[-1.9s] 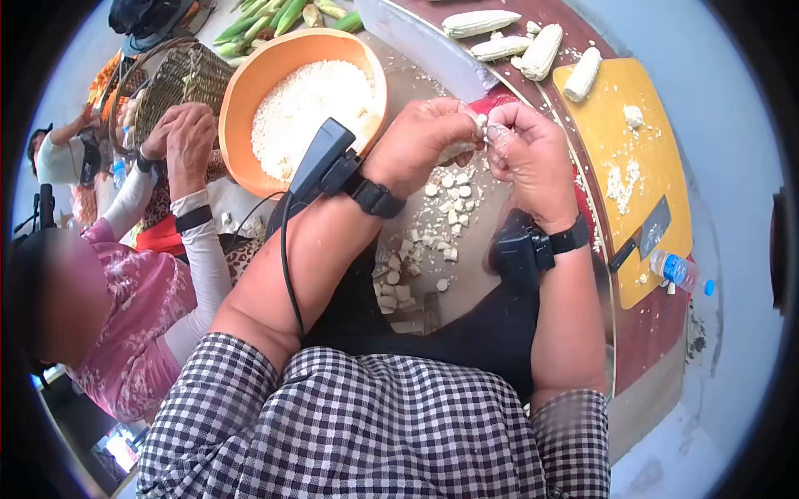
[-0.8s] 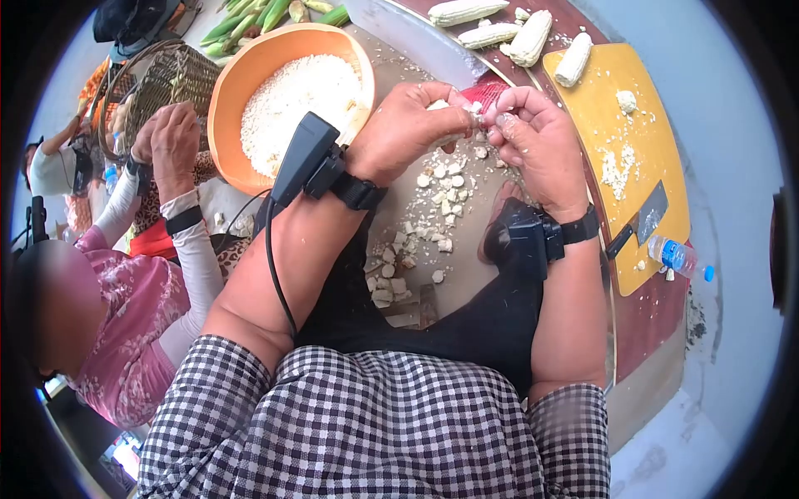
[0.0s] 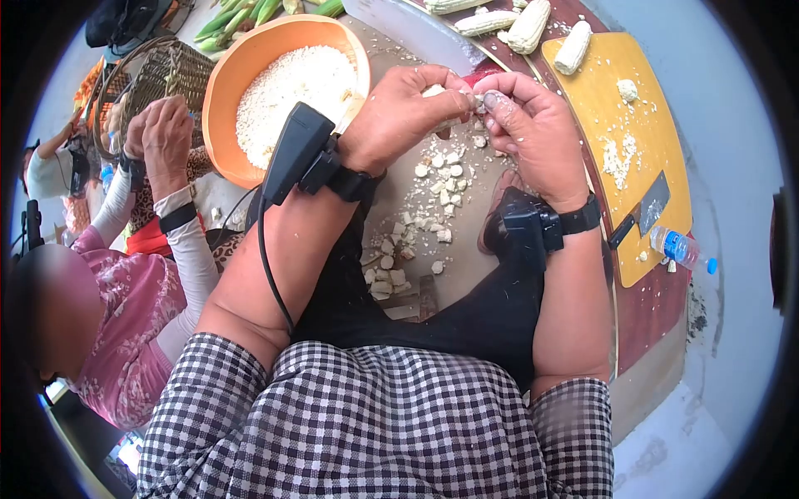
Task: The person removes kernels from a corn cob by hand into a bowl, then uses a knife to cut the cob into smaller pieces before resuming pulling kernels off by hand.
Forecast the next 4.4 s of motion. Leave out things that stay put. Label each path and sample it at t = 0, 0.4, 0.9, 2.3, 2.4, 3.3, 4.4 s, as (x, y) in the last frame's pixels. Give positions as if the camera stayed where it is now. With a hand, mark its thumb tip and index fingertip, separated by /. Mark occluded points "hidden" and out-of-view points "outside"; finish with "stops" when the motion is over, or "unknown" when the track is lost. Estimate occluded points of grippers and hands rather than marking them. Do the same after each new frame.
short piece of white corn cob: (436, 94) (435, 95) (446, 126) (474, 82) (476, 84) (457, 97) (458, 108)
left hand: (471, 103)/(467, 105) (474, 105)/(469, 108) (469, 100)/(474, 107) (473, 91)/(486, 64) (475, 97)/(485, 66) (464, 77)/(479, 66) (482, 117)/(481, 107)
right hand: (490, 95)/(477, 93) (485, 105)/(476, 96) (481, 111)/(477, 105) (510, 86)/(495, 94) (510, 85)/(499, 93) (519, 90)/(511, 78) (507, 104)/(494, 104)

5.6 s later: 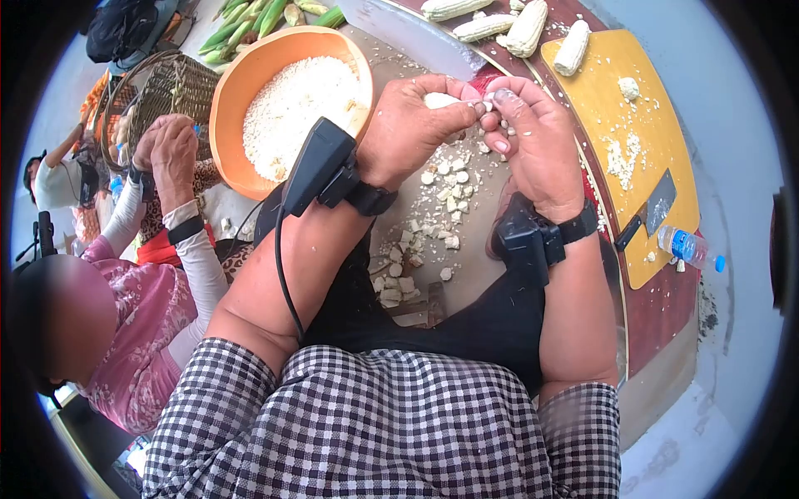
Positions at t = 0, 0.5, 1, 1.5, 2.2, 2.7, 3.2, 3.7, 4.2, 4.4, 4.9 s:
short piece of white corn cob: (441, 102) (441, 100) (451, 119) (439, 107) (449, 125) (448, 118) (455, 118) (460, 118) (464, 114) (468, 110) (480, 118)
left hand: (482, 108)/(475, 102) (472, 108)/(470, 105) (479, 120)/(473, 108) (477, 113)/(478, 119) (455, 88)/(473, 100) (456, 84)/(474, 93) (444, 80)/(481, 94) (448, 78)/(483, 95) (449, 78)/(479, 91) (455, 76)/(480, 84) (473, 82)/(492, 95)
right hand: (501, 93)/(489, 88) (487, 100)/(481, 106) (491, 113)/(479, 122) (484, 119)/(484, 112) (531, 95)/(515, 94) (477, 118)/(471, 126) (477, 111)/(471, 124) (476, 114)/(470, 125) (485, 116)/(477, 124) (485, 111)/(483, 119) (494, 127)/(500, 129)

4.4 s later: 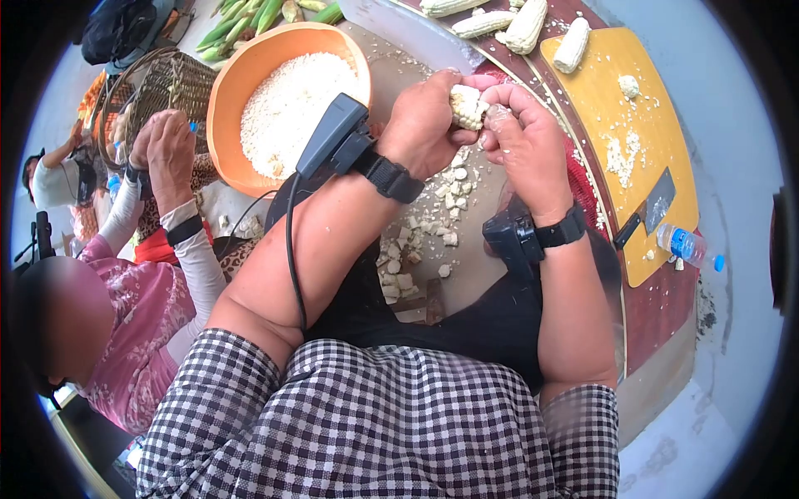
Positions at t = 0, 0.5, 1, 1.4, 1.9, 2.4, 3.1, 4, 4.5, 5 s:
short piece of white corn cob: (468, 107) (480, 116) (493, 99) (488, 104) (484, 104) (490, 99) (497, 100) (499, 102) (489, 95) (490, 104)
left hand: (455, 72)/(480, 81) (473, 78)/(492, 92) (480, 65)/(502, 75) (476, 62)/(505, 81) (471, 68)/(494, 81) (467, 53)/(498, 77) (472, 52)/(497, 80) (478, 53)/(505, 89) (462, 50)/(489, 73) (468, 57)/(496, 80)
right hand: (485, 108)/(483, 116) (494, 124)/(500, 127) (514, 100)/(512, 103) (509, 104)/(507, 108) (503, 107)/(502, 102) (510, 94)/(506, 102) (508, 98)/(503, 98) (505, 108)/(498, 101) (501, 103)/(500, 96) (504, 111)/(496, 103)

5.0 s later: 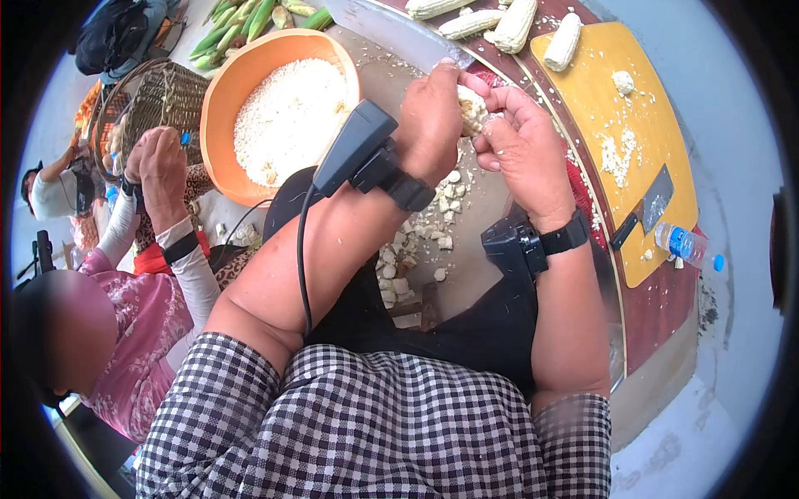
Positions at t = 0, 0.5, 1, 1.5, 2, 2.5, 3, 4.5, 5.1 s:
short piece of white corn cob: (471, 111) (463, 103) (472, 104) (470, 97) (458, 90) (467, 91) (465, 100) stops
left hand: (446, 63)/(477, 86) (438, 58)/(468, 73) (457, 71)/(484, 80) (453, 68)/(479, 72) (438, 69)/(468, 71) (446, 68)/(474, 68) (446, 70)/(475, 72) (437, 66)/(474, 84) (437, 62)/(471, 84)
right hand: (485, 119)/(477, 110) (490, 102)/(483, 106) (495, 98)/(487, 107) (502, 97)/(491, 100) (513, 95)/(507, 94) (510, 98)/(500, 102) (490, 101)/(486, 103) (482, 105)/(479, 105) (490, 100)/(477, 103)

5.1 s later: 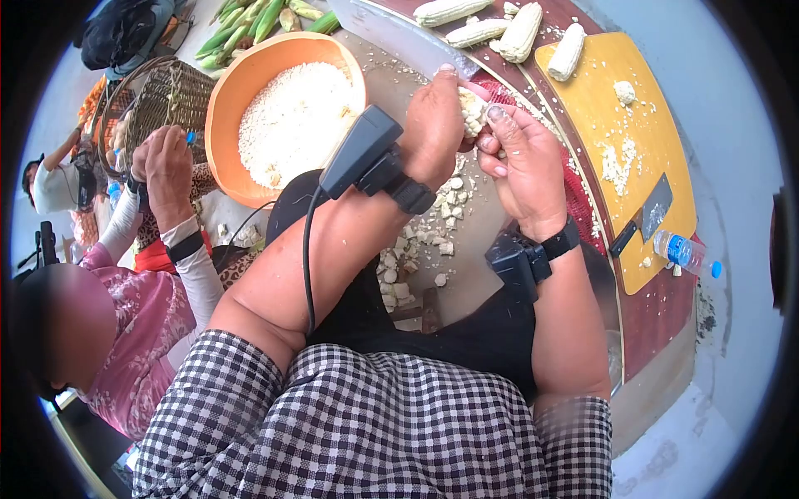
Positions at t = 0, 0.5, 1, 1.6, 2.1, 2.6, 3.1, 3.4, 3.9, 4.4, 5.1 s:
short piece of white corn cob: (472, 112) (485, 120) (477, 114) (486, 122) (477, 114) (479, 114) (479, 114) (486, 118) (482, 113) (487, 121) (471, 107)
left hand: (447, 71)/(478, 94) (466, 72)/(490, 103) (454, 65)/(487, 94) (464, 67)/(497, 105) (452, 61)/(486, 93) (457, 66)/(488, 94) (457, 68)/(489, 97) (466, 71)/(492, 98) (466, 77)/(495, 91) (475, 89)/(501, 101) (453, 64)/(478, 85)
right hand: (498, 110)/(484, 112) (486, 130)/(485, 128) (503, 110)/(491, 113) (493, 121)/(485, 119) (494, 116)/(491, 115) (502, 114)/(491, 112) (489, 118)/(491, 112) (494, 118)/(491, 116) (499, 109)/(493, 112) (497, 121)/(486, 117) (504, 106)/(497, 107)

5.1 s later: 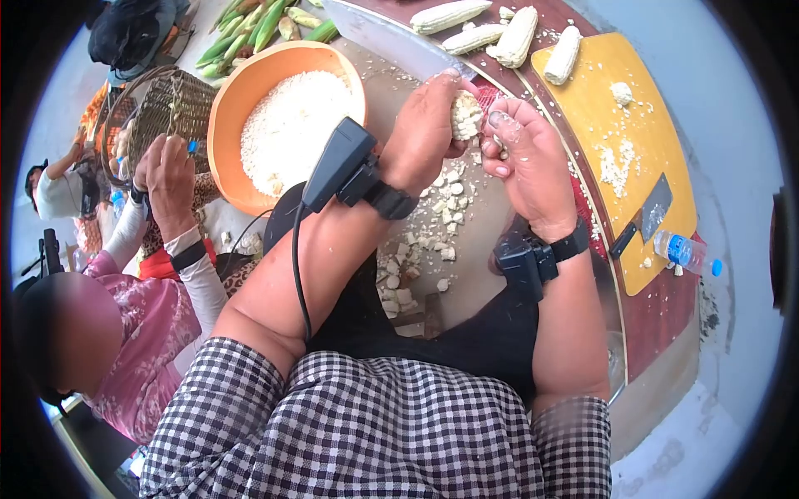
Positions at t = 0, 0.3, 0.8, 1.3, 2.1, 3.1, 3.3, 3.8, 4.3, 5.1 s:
short piece of white corn cob: (466, 116) (472, 124) (472, 131) (471, 118) (437, 124) (385, 111) (389, 110) (408, 121) (405, 112) (406, 115)
left hand: (447, 74)/(472, 94) (457, 75)/(478, 108) (454, 82)/(477, 113) (456, 88)/(488, 98) (418, 96)/(438, 98) (361, 87)/(397, 92) (366, 85)/(400, 90) (387, 113)/(414, 91) stops
right hand: (498, 115)/(491, 115) (483, 124)/(485, 122) (489, 134)/(483, 131) (501, 111)/(490, 114) (442, 121)/(436, 127) (405, 100)/(393, 106) (406, 94)/(395, 103) (419, 107)/(401, 105) stops

